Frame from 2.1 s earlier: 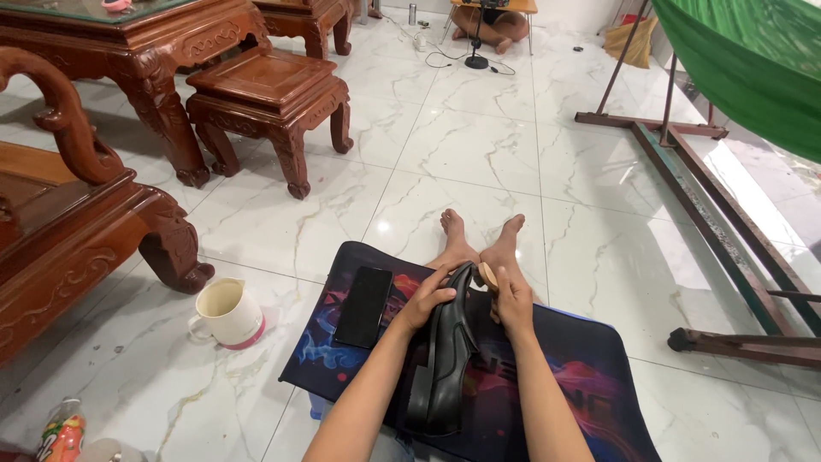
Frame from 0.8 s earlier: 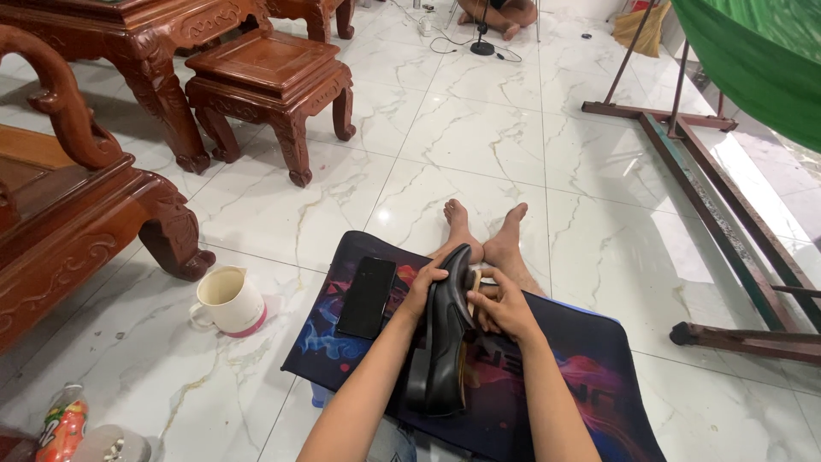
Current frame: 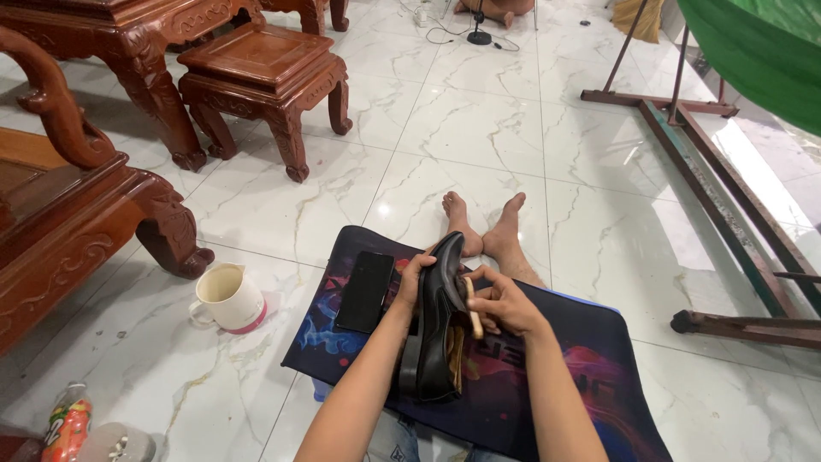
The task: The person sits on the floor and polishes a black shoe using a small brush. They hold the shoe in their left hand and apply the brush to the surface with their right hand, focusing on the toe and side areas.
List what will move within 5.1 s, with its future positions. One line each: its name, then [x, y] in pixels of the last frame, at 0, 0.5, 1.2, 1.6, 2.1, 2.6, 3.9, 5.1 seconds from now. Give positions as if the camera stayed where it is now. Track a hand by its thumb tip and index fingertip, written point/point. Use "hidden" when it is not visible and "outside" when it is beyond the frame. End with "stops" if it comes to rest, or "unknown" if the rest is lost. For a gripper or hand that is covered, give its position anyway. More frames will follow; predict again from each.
black leather shoe: [437, 318] [438, 319] [447, 329] [449, 330] [450, 329] [450, 331] [449, 328] [447, 325]
small wooden shoe brush: [471, 303] [479, 305] [480, 282] [479, 290] [482, 285] [487, 275] [481, 286] [482, 303]
left hand: [437, 261]/[451, 242] [437, 259]/[449, 241] [455, 272]/[466, 249] stops
right hand: [471, 304]/[470, 280] [477, 308]/[470, 281] [482, 283]/[483, 258] [477, 287]/[479, 261] [481, 287]/[481, 261] [487, 276]/[493, 259] [481, 295]/[482, 268] [485, 311]/[478, 279]

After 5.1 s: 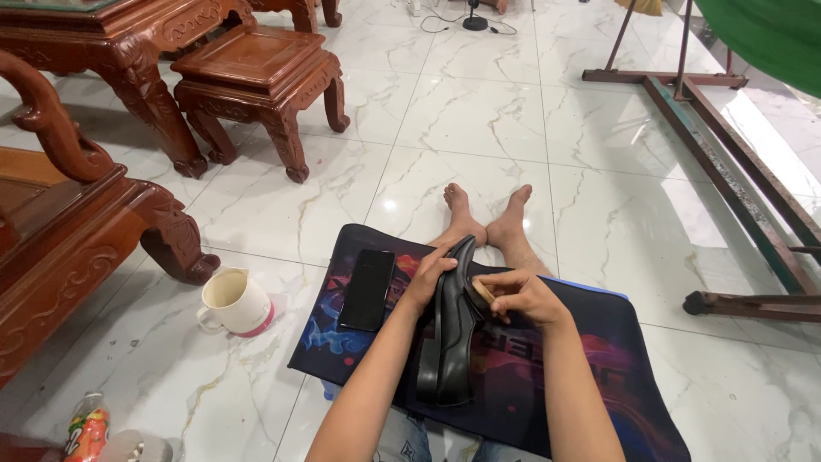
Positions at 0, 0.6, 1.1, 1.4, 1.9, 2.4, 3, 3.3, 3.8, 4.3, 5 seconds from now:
left hand: [455, 263]/[467, 241] [453, 263]/[465, 241] [432, 255]/[445, 230] [431, 254]/[444, 230] [436, 256]/[449, 233] [445, 260]/[457, 235] [426, 253]/[439, 230] [423, 254]/[439, 228] [424, 255]/[441, 231] [424, 253]/[438, 230] [436, 259]/[450, 237]

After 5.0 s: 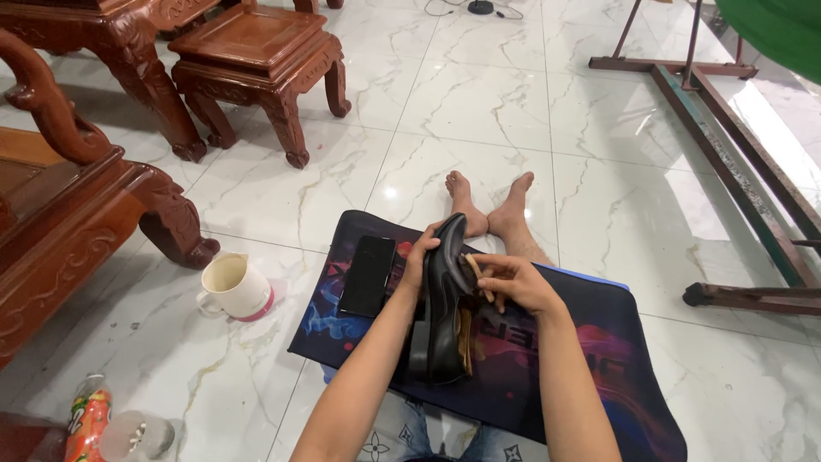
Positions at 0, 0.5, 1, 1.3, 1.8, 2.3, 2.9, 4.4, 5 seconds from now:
small wooden shoe brush: [477, 275] [485, 267] [491, 258] [503, 251] [500, 248] [499, 242] [507, 242] [512, 235] [503, 241]
left hand: [436, 243]/[450, 222] [448, 246]/[463, 221] [460, 256]/[474, 228] [474, 251]/[482, 235] [476, 244]/[486, 227] [470, 239]/[483, 218] [465, 251]/[478, 236] [465, 234]/[479, 220] [472, 248]/[477, 222]
right hand: [484, 285]/[474, 259] [486, 279]/[483, 251] [490, 271]/[492, 260] [499, 259]/[501, 252] [502, 253]/[498, 247] [503, 248]/[497, 259] [518, 239]/[517, 266] [511, 245]/[506, 233] [513, 242]/[508, 248]

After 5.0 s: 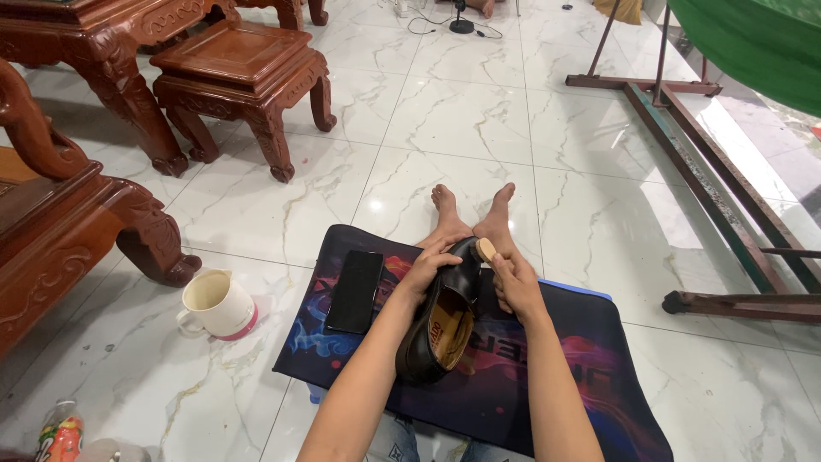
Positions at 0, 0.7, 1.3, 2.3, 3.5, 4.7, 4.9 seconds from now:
black leather shoe: [444, 311] [443, 303] [444, 300] [442, 300] [444, 296] [461, 311] [457, 309]
small wooden shoe brush: [489, 254] [476, 278] [480, 274] [481, 270] [482, 279] [496, 259] [484, 273]
left hand: [458, 261]/[463, 235] [441, 255]/[448, 228] [437, 252]/[443, 225] [437, 252]/[443, 224] [431, 247]/[432, 224] [465, 273]/[471, 236] [460, 271]/[468, 238]
right hand: [499, 255]/[494, 261] [486, 269]/[489, 280] [492, 263]/[491, 276] [493, 262]/[493, 276] [489, 271]/[494, 286] [505, 255]/[507, 266] [492, 263]/[495, 273]

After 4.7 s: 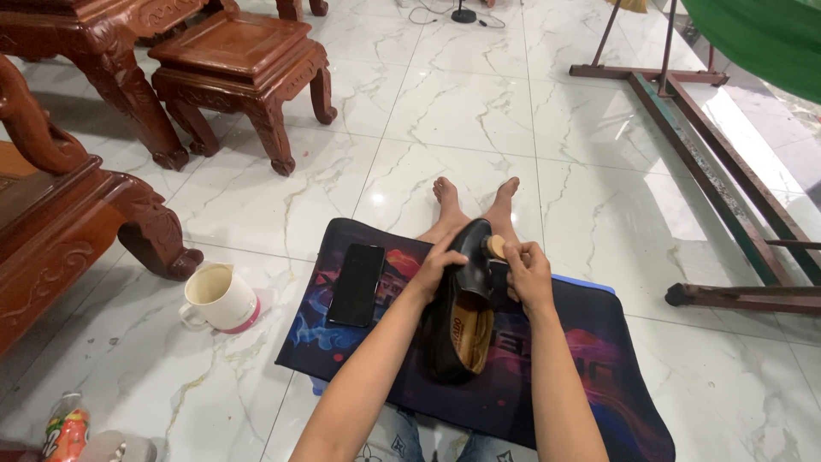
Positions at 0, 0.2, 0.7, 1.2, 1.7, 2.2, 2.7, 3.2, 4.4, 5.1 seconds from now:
small wooden shoe brush: [499, 249] [486, 264] [490, 276] [496, 260] [500, 257] [501, 254] [504, 250] [505, 251] [493, 259] [496, 275]
left hand: [467, 263]/[473, 226] [463, 261]/[471, 228] [468, 259]/[479, 232] [475, 255]/[476, 224] [477, 260]/[476, 230] [480, 260]/[479, 233] [483, 260]/[480, 234] [482, 258]/[480, 228] [470, 243]/[454, 223] [477, 254]/[459, 229]
right hand: [508, 245]/[510, 256] [494, 253]/[497, 264] [493, 260]/[498, 273] [502, 250]/[502, 267] [507, 247]/[511, 273] [509, 245]/[513, 273] [512, 239]/[512, 267] [514, 240]/[514, 265] [498, 251]/[500, 271] [498, 270]/[507, 284]

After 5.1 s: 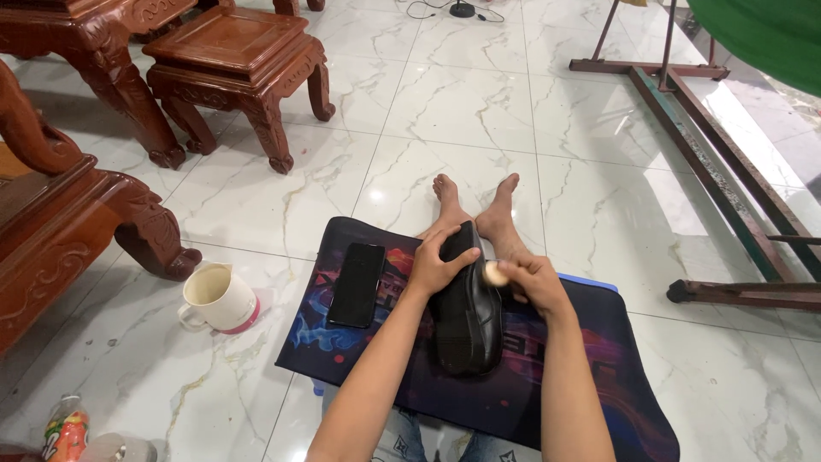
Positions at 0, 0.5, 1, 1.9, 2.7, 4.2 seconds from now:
black leather shoe: [466, 300] [465, 301] [463, 303] [461, 305] [462, 314] [457, 283]
small wooden shoe brush: [498, 273] [496, 275] [500, 262] [501, 260] [498, 261] [486, 288]
left hand: [479, 253]/[460, 227] [478, 254]/[462, 229] [478, 255]/[465, 229] [475, 265]/[474, 236] [475, 269]/[481, 235] [472, 251]/[455, 217]
right hand: [500, 269]/[509, 282] [497, 273]/[506, 282] [504, 259]/[509, 273] [508, 245]/[512, 266] [509, 245]/[513, 269] [487, 274]/[502, 287]

